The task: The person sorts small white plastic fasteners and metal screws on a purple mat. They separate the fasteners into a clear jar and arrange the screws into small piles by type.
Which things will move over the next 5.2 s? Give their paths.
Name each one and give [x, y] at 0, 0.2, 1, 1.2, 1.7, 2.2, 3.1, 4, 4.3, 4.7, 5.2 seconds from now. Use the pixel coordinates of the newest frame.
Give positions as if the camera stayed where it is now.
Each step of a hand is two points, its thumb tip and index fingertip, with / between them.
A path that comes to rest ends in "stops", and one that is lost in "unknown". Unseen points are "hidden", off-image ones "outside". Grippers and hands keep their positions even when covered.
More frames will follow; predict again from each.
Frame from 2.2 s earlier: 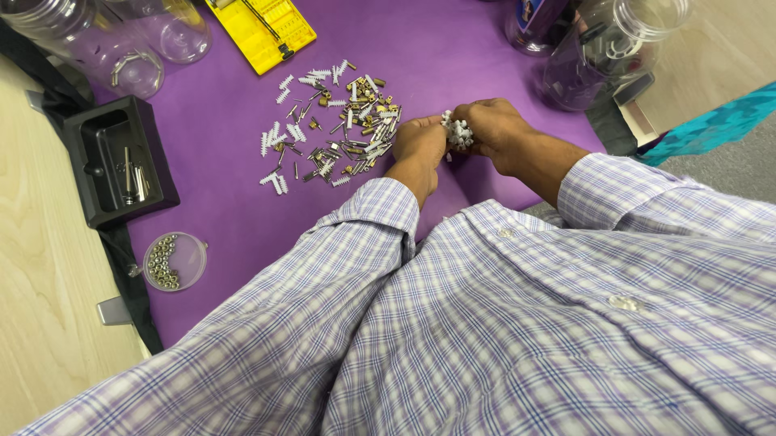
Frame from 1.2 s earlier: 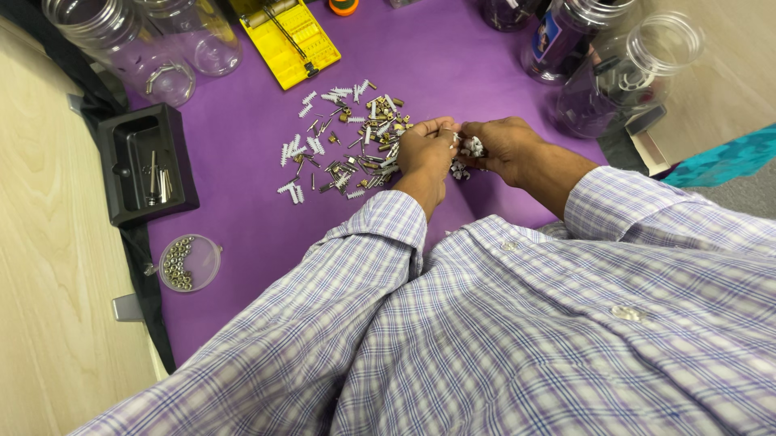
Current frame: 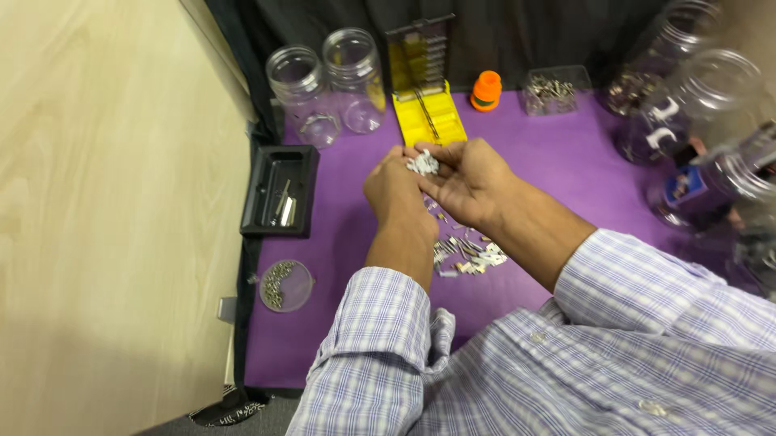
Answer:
first handful of small white plastic clips: [422, 162] [394, 113] [329, 67] [336, 78] [352, 103] [352, 103] [352, 103] [352, 103] [352, 103] [352, 103] hidden
second handful of small white plastic clips: hidden hidden hidden hidden [540, 221] [552, 240] [553, 239] [518, 237] [475, 223] [397, 159] [332, 12]
left hand: [405, 150]/[418, 149] [359, 100]/[361, 85] [303, 54]/[285, 41] [340, 76]/[333, 59] [519, 226]/[514, 199] [541, 251]/[545, 227] [546, 234]/[536, 233] [497, 213]/[494, 216] [456, 209]/[448, 203] [369, 140]/[363, 130] [319, 1]/outside
right hand: [439, 148]/[419, 146] [411, 74]/[383, 77] [356, 18]/[328, 31] [376, 57]/[354, 49] [560, 252]/[595, 234] [547, 255]/[553, 222] [551, 239]/[548, 239] [517, 222]/[509, 227] [466, 210]/[464, 211] [384, 138]/[382, 136] outside

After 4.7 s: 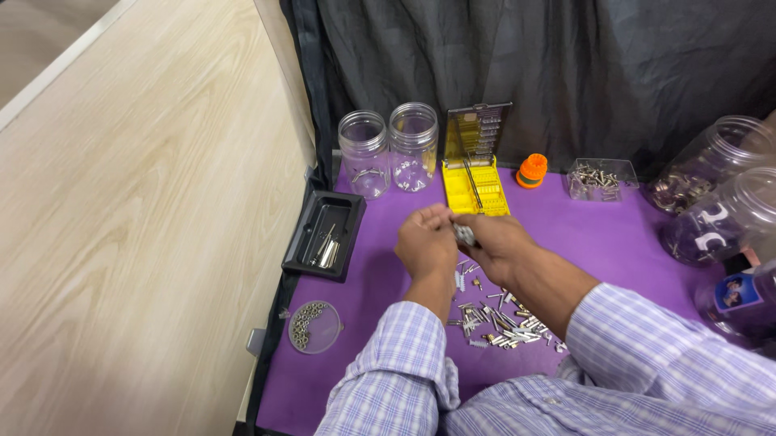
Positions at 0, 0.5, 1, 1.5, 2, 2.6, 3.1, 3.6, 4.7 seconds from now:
second handful of small white plastic clips: [463, 234] [427, 102] [428, 132] [428, 157] stops
third handful of small white plastic clips: [587, 359] [587, 359] [587, 359] [587, 359] [587, 359] [575, 320] [575, 326] [572, 316] [585, 330]
left hand: [447, 219]/[442, 208] [424, 98]/[414, 82] [402, 66]/[412, 72] [475, 156]/[482, 151] [564, 322]/[559, 280] [565, 327]/[564, 308] [568, 331]/[571, 313] [555, 328]/[560, 304] [566, 327]/[569, 322]
right hand: [459, 217]/[456, 214] [432, 87]/[420, 84] [422, 71]/[425, 68] [490, 163]/[485, 158] [568, 343]/[605, 284] [580, 333]/[575, 296] [579, 346]/[578, 309] [579, 316]/[581, 309] [593, 336]/[581, 317]

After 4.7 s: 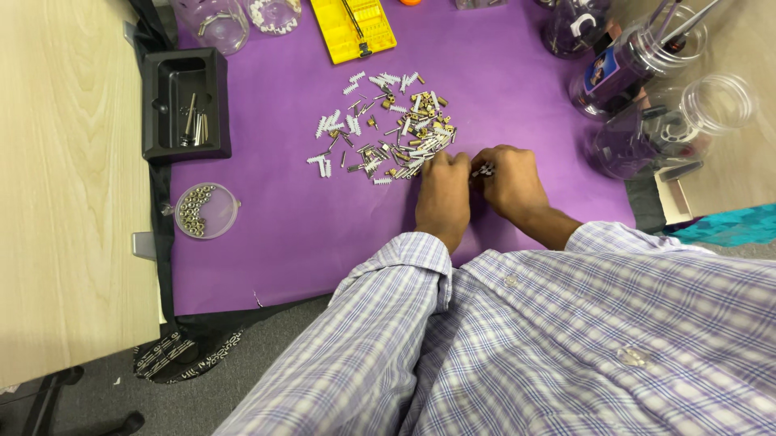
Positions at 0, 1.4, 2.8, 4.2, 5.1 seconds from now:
third handful of small white plastic clips: [484, 171] outside [217, 11] hidden hidden
white ribbed wall plug: hidden hidden hidden [364, 156] [401, 169]
left hand: [460, 177]/[464, 171] outside [276, 58]/[273, 39] [373, 179]/[357, 151] [410, 171]/[404, 166]
right hand: [487, 178]/[474, 162] outside [360, 46]/[351, 44] [421, 182]/[399, 152] [480, 154]/[479, 148]

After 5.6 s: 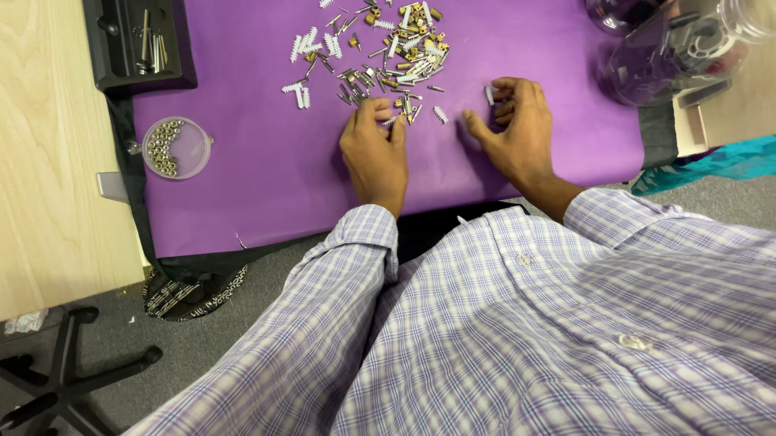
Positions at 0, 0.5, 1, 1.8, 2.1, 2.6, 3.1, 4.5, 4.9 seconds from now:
white ribbed wall plug: [490, 93] [507, 95] [525, 96] stops
white ribbed wall plug: [440, 115] [503, 87] [531, 84] [531, 84] [531, 84] [531, 84] [531, 84] hidden hidden
white ribbed wall plug: [390, 120] [385, 135] [390, 128] [419, 120] [463, 137] [463, 137] [463, 137] hidden hidden
white ribbed wall plug: hidden hidden hidden [457, 95] [484, 104] [522, 111] [533, 104] hidden hidden
white ribbed wall plug: hidden hidden hidden hidden hidden hidden hidden [444, 81] [527, 84]
left hand: [403, 119]/[391, 108] [397, 138]/[387, 119] [397, 138]/[389, 106] [423, 133]/[420, 100] [450, 134]/[448, 92] [493, 145]/[493, 117] [503, 158]/[504, 88] [410, 110]/[412, 82] [428, 102]/[426, 74]
right hand: [467, 115]/[498, 89] [491, 100]/[507, 98] [419, 131]/[420, 101] [455, 99]/[456, 93] [498, 115]/[505, 96] [518, 123]/[523, 112] [510, 126]/[544, 86] [444, 85]/[451, 80] [519, 81]/[517, 108]

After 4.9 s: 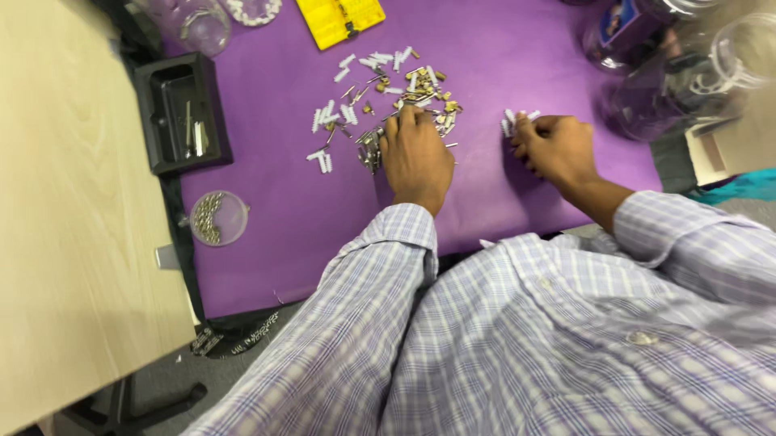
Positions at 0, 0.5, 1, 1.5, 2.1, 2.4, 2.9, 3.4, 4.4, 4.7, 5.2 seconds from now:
white ribbed wall plug: [521, 119] [516, 124] [556, 136] hidden hidden hidden hidden hidden hidden hidden hidden
bunch of white wall plugs: [331, 115] [331, 115] [331, 115] [331, 115] [331, 115] [331, 115] [334, 151] [340, 151] [477, 132] [512, 126] [520, 132]
left hand: [429, 143]/[424, 118] [416, 127]/[405, 110] [486, 132]/[479, 133] [448, 137]/[450, 130] [340, 179]/[322, 161] [329, 174]/[321, 168] [333, 159]/[325, 126] [349, 158]/[341, 136] [474, 137]/[468, 119] [491, 144]/[490, 126] [499, 147]/[508, 107]
right hand: [513, 116]/[515, 141] [512, 131]/[522, 146] [573, 118]/[577, 123] [543, 128]/[537, 113] [416, 113]/[411, 98] [420, 114]/[424, 100] [357, 154]/[336, 135] [356, 155]/[339, 106] [481, 126]/[475, 117] [512, 120]/[515, 111] [557, 95]/[555, 97]

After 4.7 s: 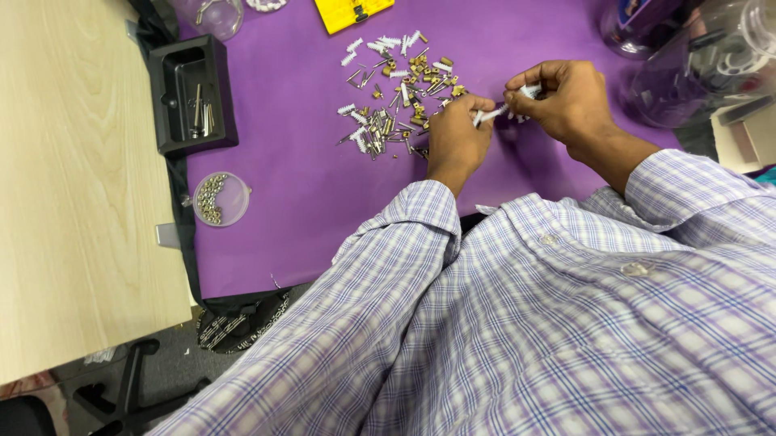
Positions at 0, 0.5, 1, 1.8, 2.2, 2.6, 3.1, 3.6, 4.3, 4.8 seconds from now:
left hand: [490, 124]/[489, 105] [500, 128]/[510, 87] [384, 115]/[379, 82] [345, 142]/[337, 107] [336, 134]/[309, 98] [342, 133]/[324, 107] [334, 133]/[329, 124] [342, 128]/[334, 121] [345, 134]/[351, 126] [348, 119]/[340, 116]
right hand: [511, 98]/[514, 89] [558, 72]/[557, 74] [549, 75]/[538, 66] [364, 144]/[354, 125] [369, 133]/[361, 115] [365, 138]/[365, 126] [361, 143]/[351, 123] [364, 143]/[357, 128] [371, 142]/[366, 131] [354, 133]/[341, 109]

